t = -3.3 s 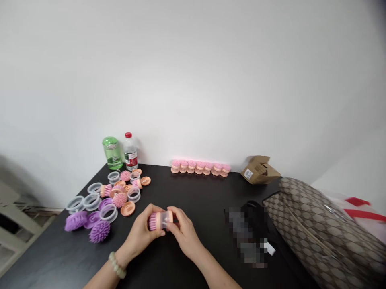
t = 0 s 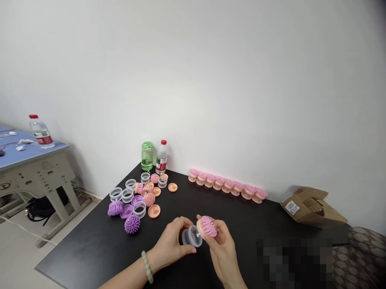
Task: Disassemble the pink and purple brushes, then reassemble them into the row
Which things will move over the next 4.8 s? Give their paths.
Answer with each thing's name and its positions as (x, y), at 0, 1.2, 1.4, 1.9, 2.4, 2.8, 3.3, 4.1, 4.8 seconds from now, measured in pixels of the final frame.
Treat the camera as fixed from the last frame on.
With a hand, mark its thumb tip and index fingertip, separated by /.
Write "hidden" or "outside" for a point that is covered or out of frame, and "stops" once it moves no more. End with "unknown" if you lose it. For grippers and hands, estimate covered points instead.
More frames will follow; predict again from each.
pink brush head: (207, 226) (198, 251) (200, 241) (203, 236) (204, 235) (203, 236) (200, 237) (179, 221) (173, 215)
clear plastic brush body: (192, 236) (186, 249) (187, 238) (190, 233) (191, 232) (190, 233) (187, 235) (188, 226) (183, 218)
left hand: (197, 250)/(193, 231) (194, 230)/(190, 241) (194, 230)/(191, 234) (190, 227)/(189, 228) (194, 240)/(190, 226) (191, 228)/(188, 227) (194, 238)/(191, 230) (187, 232)/(187, 216) (183, 223)/(177, 209)
right hand: (204, 231)/(209, 227) (195, 256)/(194, 245) (194, 248)/(197, 233) (198, 242)/(200, 229) (199, 241)/(201, 228) (199, 242)/(200, 227) (195, 246)/(197, 227) (196, 223)/(197, 211) (169, 194)/(169, 187)

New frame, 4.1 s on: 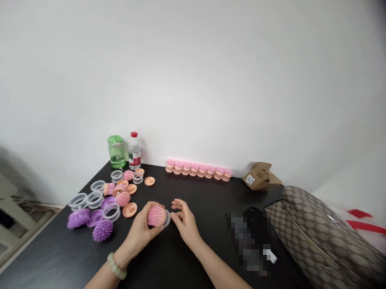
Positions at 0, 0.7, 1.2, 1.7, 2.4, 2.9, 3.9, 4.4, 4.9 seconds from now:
pink brush head: (156, 216) (149, 211) (159, 218) (160, 219) (160, 222) (161, 221) (161, 223) (161, 219) (161, 219)
clear plastic brush body: (165, 218) (159, 211) (171, 222) stops
peach round base cap: (149, 181) (147, 185) (174, 225) (177, 224) (178, 225) (177, 225) (178, 223) (176, 221) (175, 225)
left hand: (165, 224)/(164, 208) (160, 216)/(154, 204) (169, 223)/(162, 210) (172, 229)/(165, 215) (173, 230)/(165, 222) (173, 230)/(165, 223) (173, 240)/(166, 218) (173, 232)/(163, 207) (172, 231)/(164, 209)
right hand: (174, 213)/(174, 201) (147, 189)/(145, 182) (168, 236)/(167, 208) (170, 235)/(174, 216) (173, 239)/(176, 213) (173, 237)/(175, 216) (174, 230)/(172, 219) (174, 226)/(172, 214) (171, 230)/(171, 214)

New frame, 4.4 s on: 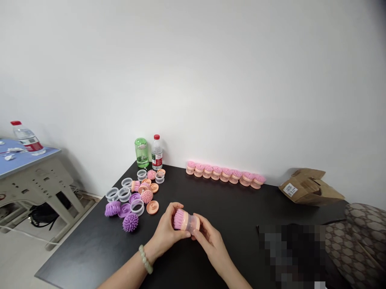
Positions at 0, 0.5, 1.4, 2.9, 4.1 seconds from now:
pink brush head: (181, 219) (181, 219) (187, 218) (183, 164) (183, 164)
clear plastic brush body: (191, 223) (192, 226) (186, 228) hidden (182, 168)
peach round base cap: (197, 224) (196, 228) (186, 231) hidden (182, 170)
clear plastic brush body: (160, 178) (160, 178) (160, 178) (160, 178) (186, 221)
left hand: (193, 235)/(183, 208) (192, 234)/(184, 210) (176, 231)/(185, 216) (184, 227)/(183, 226) (166, 214)/(170, 208)
right hand: (194, 229)/(192, 216) (192, 233)/(192, 216) (187, 234)/(189, 215) (176, 176)/(175, 169) (189, 227)/(190, 232)

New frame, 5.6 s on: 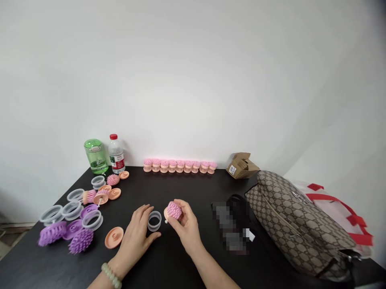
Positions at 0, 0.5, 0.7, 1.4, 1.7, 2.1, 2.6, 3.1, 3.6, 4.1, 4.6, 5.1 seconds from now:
pink brush head: (173, 211) (162, 222) (162, 222) (166, 220) (167, 221) (165, 225) (166, 225) (169, 221) (169, 221) (168, 222) (168, 223) (141, 206)
clear plastic brush body: (154, 221) (156, 229) (155, 229) (153, 224) (153, 224) (152, 228) (152, 229) (154, 224) (155, 223) (154, 223) (156, 224) (132, 217)
left hand: (157, 226)/(155, 209) (161, 232)/(163, 216) (163, 231)/(162, 221) (159, 233)/(158, 216) (156, 230)/(155, 216) (154, 220)/(156, 223) (159, 244)/(158, 217) (154, 239)/(156, 213) (149, 234)/(153, 207) (148, 224)/(152, 209) (154, 234)/(153, 217) (142, 218)/(135, 205)
right hand: (169, 217)/(173, 203) (160, 229)/(162, 212) (161, 228)/(161, 212) (163, 225)/(165, 211) (164, 229)/(164, 213) (162, 234)/(160, 218) (159, 229)/(159, 220) (162, 226)/(163, 216) (162, 226)/(163, 216) (162, 228)/(163, 217) (162, 229)/(162, 219) (160, 224)/(162, 211)

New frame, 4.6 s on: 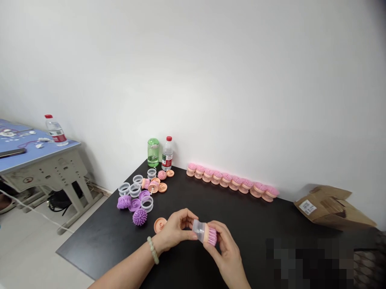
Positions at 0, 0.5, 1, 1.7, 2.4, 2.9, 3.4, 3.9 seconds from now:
pink brush head: (210, 235) (186, 206) (173, 196) (189, 217) (186, 215) stops
clear plastic brush body: (199, 230) (178, 213) (174, 210) (197, 230) (196, 222) stops
peach round base cap: (160, 225) (160, 225) (176, 228) (203, 234) (202, 226) stops
left hand: (201, 240)/(198, 222) (191, 219)/(184, 204) (179, 206)/(173, 196) (198, 233)/(193, 217) (197, 228)/(190, 214) stops
right hand: (206, 239)/(206, 229) (202, 232)/(205, 220) (161, 237)/(154, 227) (196, 241)/(200, 220) (201, 234)/(203, 217) stops

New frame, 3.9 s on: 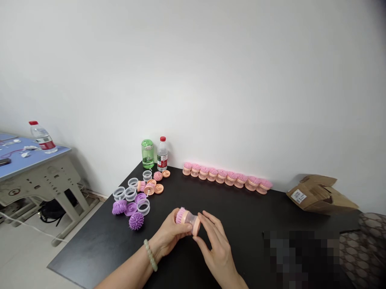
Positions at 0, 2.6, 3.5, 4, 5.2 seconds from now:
pink brush head: (182, 217) (264, 190) stops
clear plastic brush body: (191, 222) (260, 195) stops
peach round base cap: (197, 226) (258, 198) stops
purple brush head: (136, 221) (136, 221) (136, 221) (157, 208) (199, 227)
clear plastic brush body: (144, 207) (144, 207) (187, 233) (188, 241) (186, 225)
left hand: (194, 226)/(188, 217) (182, 230)/(189, 215) (190, 248)/(190, 226) (191, 257)/(196, 227) (196, 237)/(198, 217)

